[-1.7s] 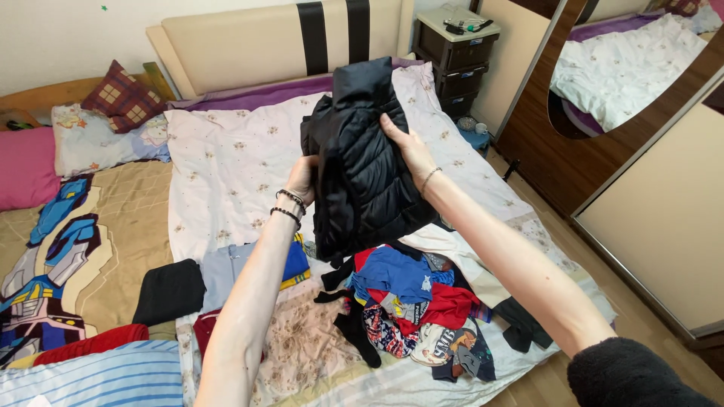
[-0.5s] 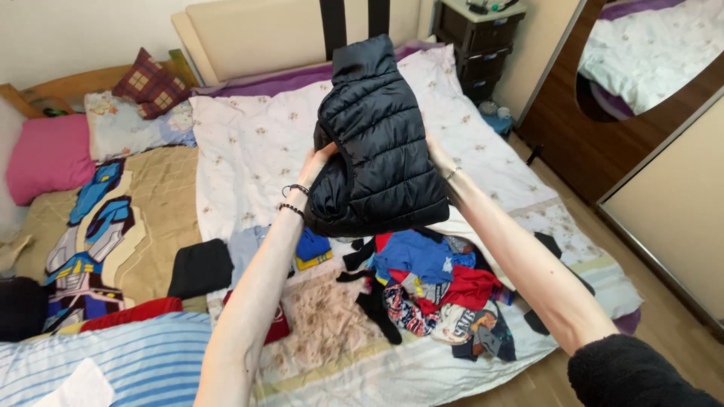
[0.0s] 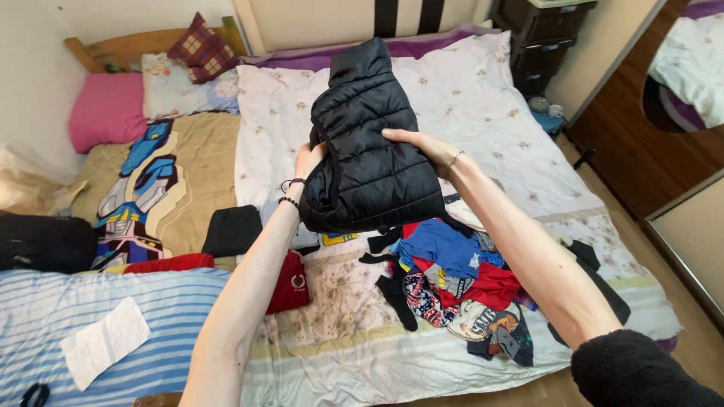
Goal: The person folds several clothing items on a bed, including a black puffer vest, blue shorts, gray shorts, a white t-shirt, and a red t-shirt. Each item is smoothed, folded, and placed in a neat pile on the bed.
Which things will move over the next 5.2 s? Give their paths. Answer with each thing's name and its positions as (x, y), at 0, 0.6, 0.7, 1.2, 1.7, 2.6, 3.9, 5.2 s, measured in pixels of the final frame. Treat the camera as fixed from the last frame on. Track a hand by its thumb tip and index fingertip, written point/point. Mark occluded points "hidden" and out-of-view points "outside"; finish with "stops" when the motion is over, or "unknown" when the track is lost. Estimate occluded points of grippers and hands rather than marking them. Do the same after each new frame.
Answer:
black puffer vest: (369, 145) (359, 157) (355, 165) (336, 193) (289, 213) (313, 265) (341, 277) (336, 283)
left hand: (327, 143)/(327, 151) (357, 169)/(338, 160) (358, 186)/(331, 166) (325, 213)/(308, 199) (268, 231)/(259, 218) (291, 274)/(282, 270) (338, 280)/(327, 259) (422, 236)/(428, 219)
right hand: (374, 136)/(377, 140) (362, 147)/(372, 152) (360, 156)/(373, 159) (345, 179)/(358, 184) (290, 197)/(311, 203) (317, 249)/(333, 258) (381, 271)/(383, 269) (434, 236)/(431, 229)

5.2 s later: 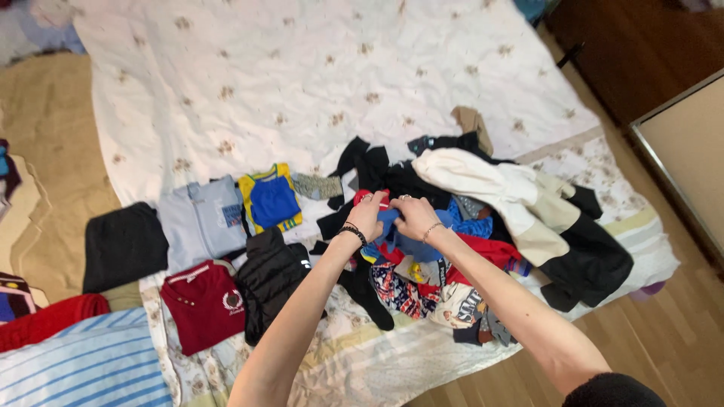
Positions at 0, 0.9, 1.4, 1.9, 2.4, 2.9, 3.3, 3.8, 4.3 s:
blue shorts: (405, 235) (241, 255) (186, 280) (199, 298) outside outside outside (157, 330) (214, 317)
left hand: (380, 223)/(385, 196) (170, 213)/(188, 202) (94, 247)/(105, 191) (154, 309)/(207, 227) (29, 231)/(120, 199) (121, 273)/(123, 170) (115, 292)/(12, 165) (104, 179)/(135, 181) (194, 237)/(213, 215)
right hand: (396, 219)/(390, 210) (329, 225)/(354, 198) (280, 121)/(287, 92) (276, 149)/(267, 117) (183, 243)/(172, 196) (131, 262)/(138, 91) (160, 213)/(145, 167) (176, 170)/(222, 151) (272, 210)/(279, 206)

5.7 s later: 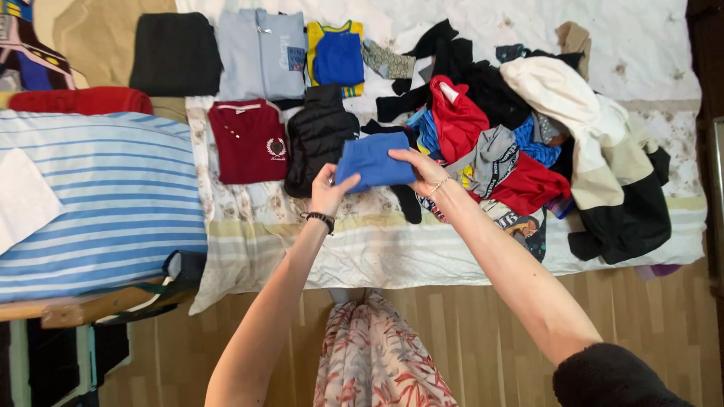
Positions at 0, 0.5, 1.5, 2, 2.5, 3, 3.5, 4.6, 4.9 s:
blue shorts: (376, 162) (376, 207) (367, 224) (371, 232) (371, 234) (362, 237) (365, 230) (364, 219) (364, 218)
left hand: (357, 175)/(344, 169) (359, 224)/(348, 220) (354, 254)/(354, 247) (351, 232)/(347, 233) (355, 225)/(350, 226) (360, 259)/(357, 253) (360, 260)/(361, 249) (352, 218)/(346, 212) (355, 213)/(338, 213)
right hand: (386, 150)/(388, 143) (378, 204)/(387, 193) (388, 247)/(382, 242) (357, 274)/(358, 255) (361, 271)/(356, 259) (374, 258)/(388, 243) (380, 240)/(389, 243) (379, 214)/(386, 221) (379, 213)/(389, 216)

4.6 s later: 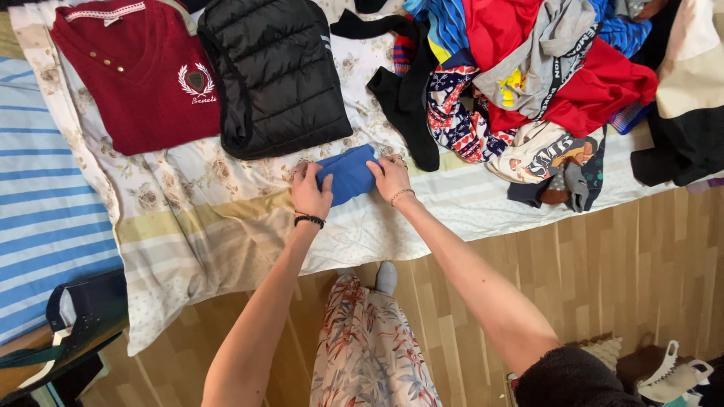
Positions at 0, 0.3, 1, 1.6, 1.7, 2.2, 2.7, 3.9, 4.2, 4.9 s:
gray Pokémon boxer shorts: (535, 60) (535, 60) (535, 60) (535, 60) (536, 63) (532, 61) (647, 30) hidden hidden hidden
left hand: (329, 175)/(320, 169) (333, 165)/(309, 169) (313, 164)/(293, 166) (439, 147)/(438, 138) (465, 133)/(470, 121) (508, 94)/(520, 80) outside unknown
right hand: (367, 162)/(377, 170) (367, 161)/(380, 162) (375, 166)/(376, 167) (507, 102)/(522, 99) (523, 102)/(556, 89) (521, 84)/(523, 78) outside unknown

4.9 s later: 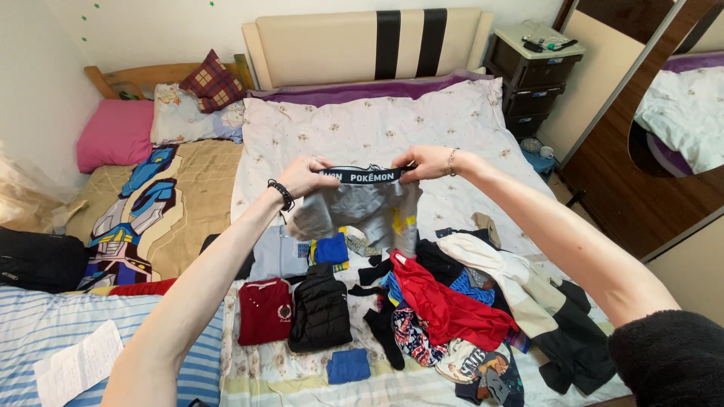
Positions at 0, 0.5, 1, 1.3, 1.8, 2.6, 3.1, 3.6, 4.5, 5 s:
gray Pokémon boxer shorts: (360, 206) (365, 221) (374, 207) (363, 192) (359, 179) (385, 177) (378, 199) (371, 220) (358, 236) (363, 286)
left hand: (341, 186)/(335, 183) (359, 207)/(379, 199) (382, 180)/(372, 173) (369, 156)/(358, 148) (341, 146)/(347, 147) (366, 203)/(361, 150) (386, 214)/(367, 189) (396, 222)/(367, 164) (348, 219)/(343, 206) (348, 274)/(346, 282)
right hand: (402, 181)/(392, 180) (395, 176)/(391, 179) (381, 172)/(370, 167) (376, 146)/(362, 151) (392, 198)/(393, 191) (423, 161)/(425, 159) (379, 187)/(391, 180) (367, 176)/(357, 190) (367, 235)/(378, 233) (366, 273)/(372, 279)

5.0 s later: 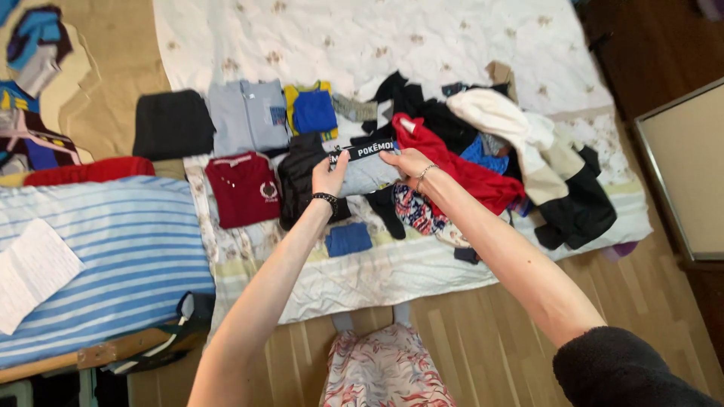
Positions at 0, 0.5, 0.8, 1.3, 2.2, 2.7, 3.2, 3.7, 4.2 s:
gray Pokémon boxer shorts: (364, 165) (361, 217) (357, 241) (350, 244) (361, 240) (365, 245) stops
white printed t-shirt: (455, 235) (455, 235) (455, 235) (455, 235) (455, 235) (455, 235) (475, 226) (443, 208) (447, 174)
left hand: (348, 153)/(344, 162) (347, 207)/(344, 214) (351, 235)/(344, 236) (335, 236)/(332, 244) (354, 240)/(352, 234) (447, 253)/(450, 250) (458, 235)/(452, 231) (415, 191)/(417, 187) (442, 129)/(431, 150)
right hand: (374, 151)/(380, 159) (371, 201)/(376, 203) (367, 228)/(371, 227) (361, 235)/(367, 237) (397, 239)/(398, 236) (488, 239)/(487, 237) (480, 238)/(483, 242) (463, 216)/(469, 219) (454, 187)/(443, 161)

